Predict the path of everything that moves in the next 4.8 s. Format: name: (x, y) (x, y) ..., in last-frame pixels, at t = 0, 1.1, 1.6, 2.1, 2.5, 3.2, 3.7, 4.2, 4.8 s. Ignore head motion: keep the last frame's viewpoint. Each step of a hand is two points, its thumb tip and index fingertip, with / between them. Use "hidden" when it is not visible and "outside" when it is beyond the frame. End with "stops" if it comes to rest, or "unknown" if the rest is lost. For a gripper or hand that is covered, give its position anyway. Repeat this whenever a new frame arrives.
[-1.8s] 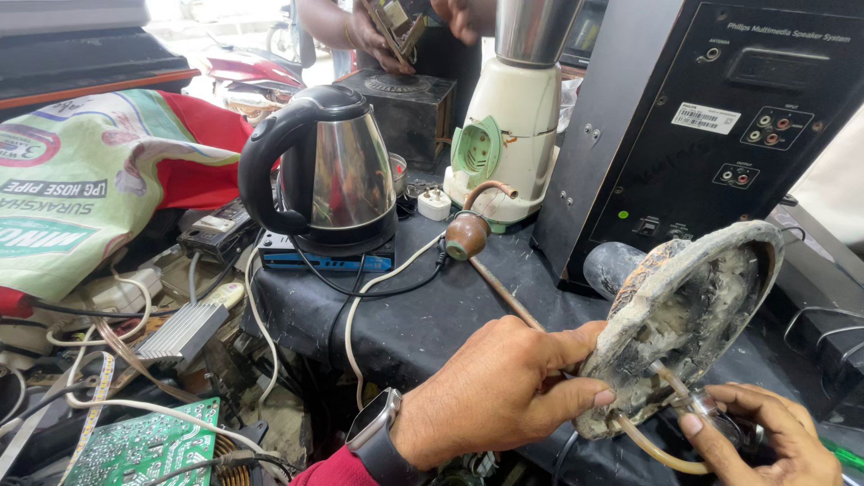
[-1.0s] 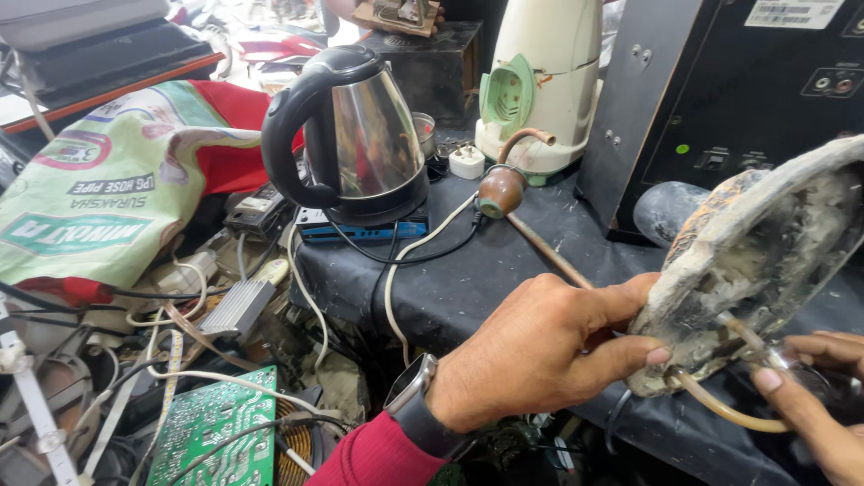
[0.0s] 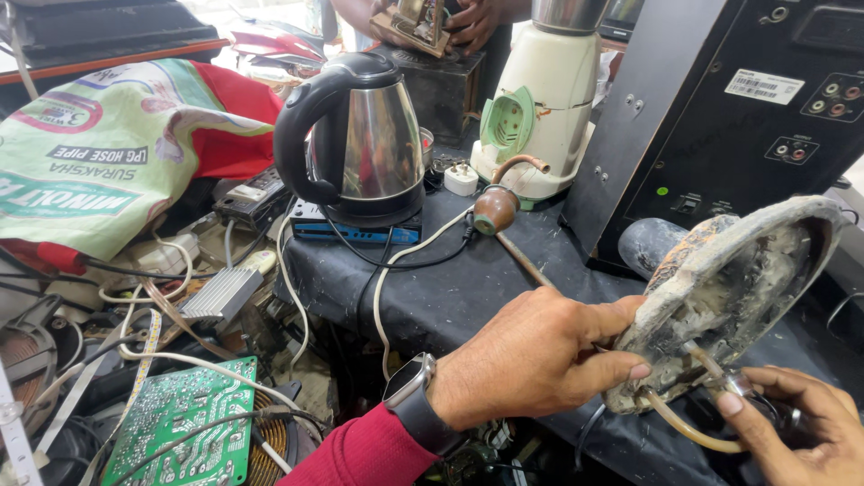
grey stone fountain with copper pipe and attached pump: (726, 297) (718, 300) (716, 295) (708, 298) (713, 299) stops
right hand: (729, 402)/(742, 385) (719, 401)/(740, 385) (717, 403)/(752, 372) (719, 405)/(746, 376) (709, 395)/(744, 370) (713, 395)/(743, 364) (719, 398)/(744, 368) (722, 401)/(745, 369) (714, 405)/(740, 370)

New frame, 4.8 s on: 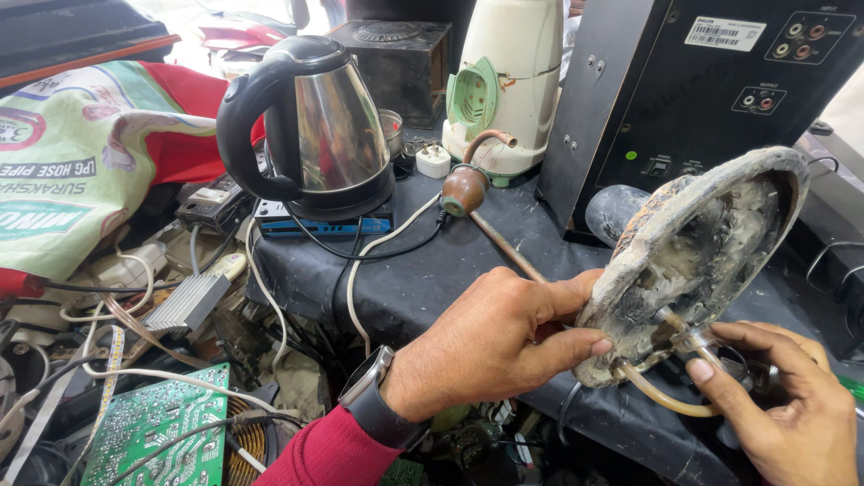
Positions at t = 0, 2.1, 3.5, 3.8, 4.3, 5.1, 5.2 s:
grey stone fountain with copper pipe and attached pump: (694, 262) (704, 260) (720, 258) (721, 254) (725, 258) (705, 253) (710, 248)
left hand: (603, 347)/(629, 278) outside (670, 453)/(665, 427) (680, 453)/(666, 453) (686, 463)/(657, 457) (555, 245)/(536, 195) (505, 194)/(448, 125)
right hand: (698, 372)/(723, 334) (670, 378)/(685, 347) (723, 367)/(742, 342) (722, 362)/(736, 342) (722, 372)/(740, 336) (720, 370)/(736, 340) (726, 371)/(741, 338)

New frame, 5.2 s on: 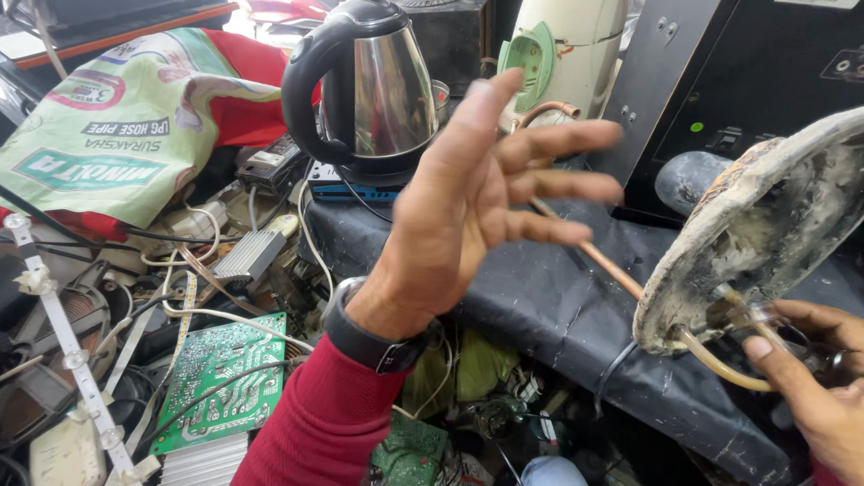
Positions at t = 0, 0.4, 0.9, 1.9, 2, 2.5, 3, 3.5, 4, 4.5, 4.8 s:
grey stone fountain with copper pipe and attached pump: (753, 227) (782, 214) (771, 218) (786, 215) (790, 214) (799, 216) (802, 216) (796, 220) (788, 216) (780, 215) (778, 218)
left hand: (560, 146)/(503, 86) (718, 342)/(757, 243) (677, 330)/(706, 298) (678, 327)/(684, 307) (678, 327)/(685, 305) (678, 325)/(677, 310) (677, 323)/(668, 314) (671, 324)/(659, 313) (676, 333)/(676, 313) (674, 338)/(683, 314) (675, 336)/(675, 315)
right hand: (758, 349)/(777, 318) (757, 344)/(778, 318) (761, 347)/(780, 320) (751, 342)/(765, 319) (754, 342)/(768, 319) (755, 344)/(764, 322) (757, 343)/(766, 321) (757, 343)/(775, 321) (747, 333)/(763, 307) stops

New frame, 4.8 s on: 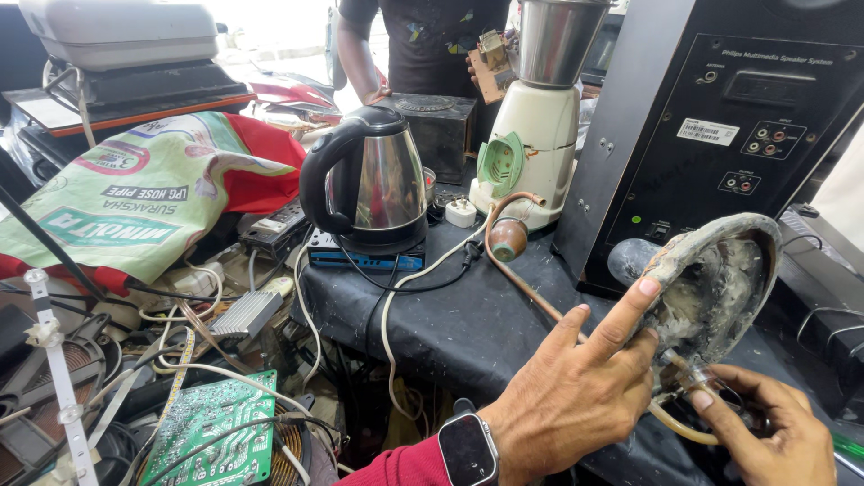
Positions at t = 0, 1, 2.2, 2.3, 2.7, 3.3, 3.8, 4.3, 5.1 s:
grey stone fountain with copper pipe and attached pump: (709, 294) (706, 297) (709, 293) (710, 294) (709, 297) (698, 310) (685, 333) (687, 319) (705, 307)
left hand: (631, 393)/(631, 375) (633, 394)/(637, 377) (633, 394)/(640, 375) (631, 394)/(642, 374) (629, 396)/(640, 376) (675, 377)/(656, 247) (661, 403)/(670, 304) (632, 420)/(669, 343) (625, 418)/(659, 339)
right hand: (702, 401)/(720, 374) (702, 403)/(721, 375) (701, 401)/(720, 375) (703, 400)/(721, 374) (703, 403)/(722, 376) (707, 400)/(723, 372) (676, 385)/(681, 364) (694, 397)/(698, 379) (701, 408)/(719, 383)

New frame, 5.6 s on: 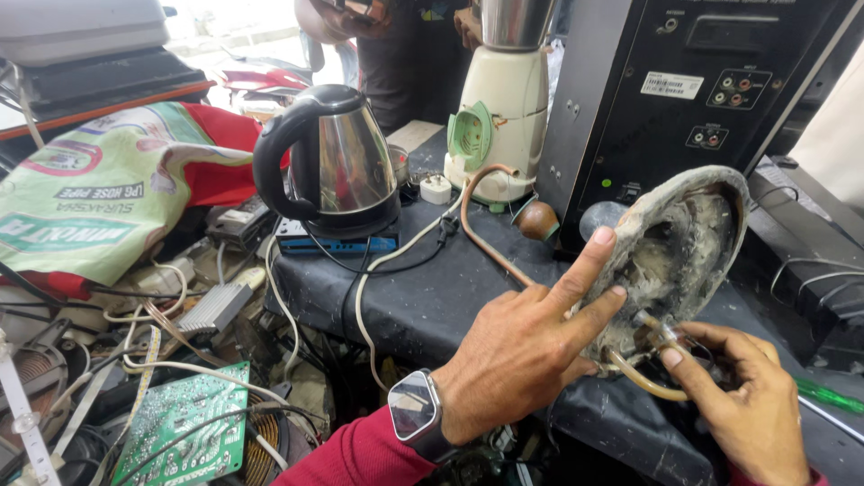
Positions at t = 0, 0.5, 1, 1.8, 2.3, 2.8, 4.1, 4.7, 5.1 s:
left hand: (587, 377)/(618, 297) (592, 374)/(619, 294) (593, 375)/(612, 306) (585, 370)/(607, 306) (586, 373)/(608, 309) (587, 366)/(612, 307) (580, 367)/(601, 311) stops
right hand: (671, 358)/(686, 331) (674, 356)/(691, 329) (668, 352)/(688, 333) (662, 345)/(673, 335) (695, 342)/(708, 330) (518, 467)/(512, 450) outside/(555, 470) (659, 345)/(681, 335) (659, 344)/(680, 324)

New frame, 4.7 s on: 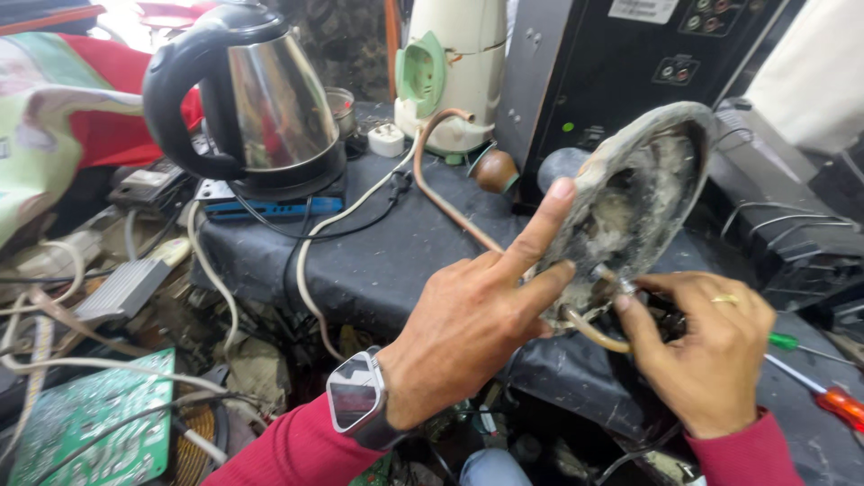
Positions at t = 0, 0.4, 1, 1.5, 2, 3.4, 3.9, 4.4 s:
grey stone fountain with copper pipe and attached pump: (628, 209) (633, 202) (652, 211) (630, 209) (624, 213) (621, 223) (641, 206) (641, 202)
left hand: (542, 334)/(568, 271) (542, 334)/(564, 273) (559, 332)/(582, 272) (560, 337)/(575, 273) (552, 338)/(572, 276) (553, 334)/(561, 294) (548, 326)/(569, 283) (552, 319)/(568, 281)
right hand: (622, 301)/(645, 289) (621, 299)/(642, 277) (627, 297)/(653, 272) (680, 302)/(690, 284) (625, 314)/(645, 287) (619, 305)/(630, 293) (616, 307)/(643, 290) (616, 284)/(632, 282)

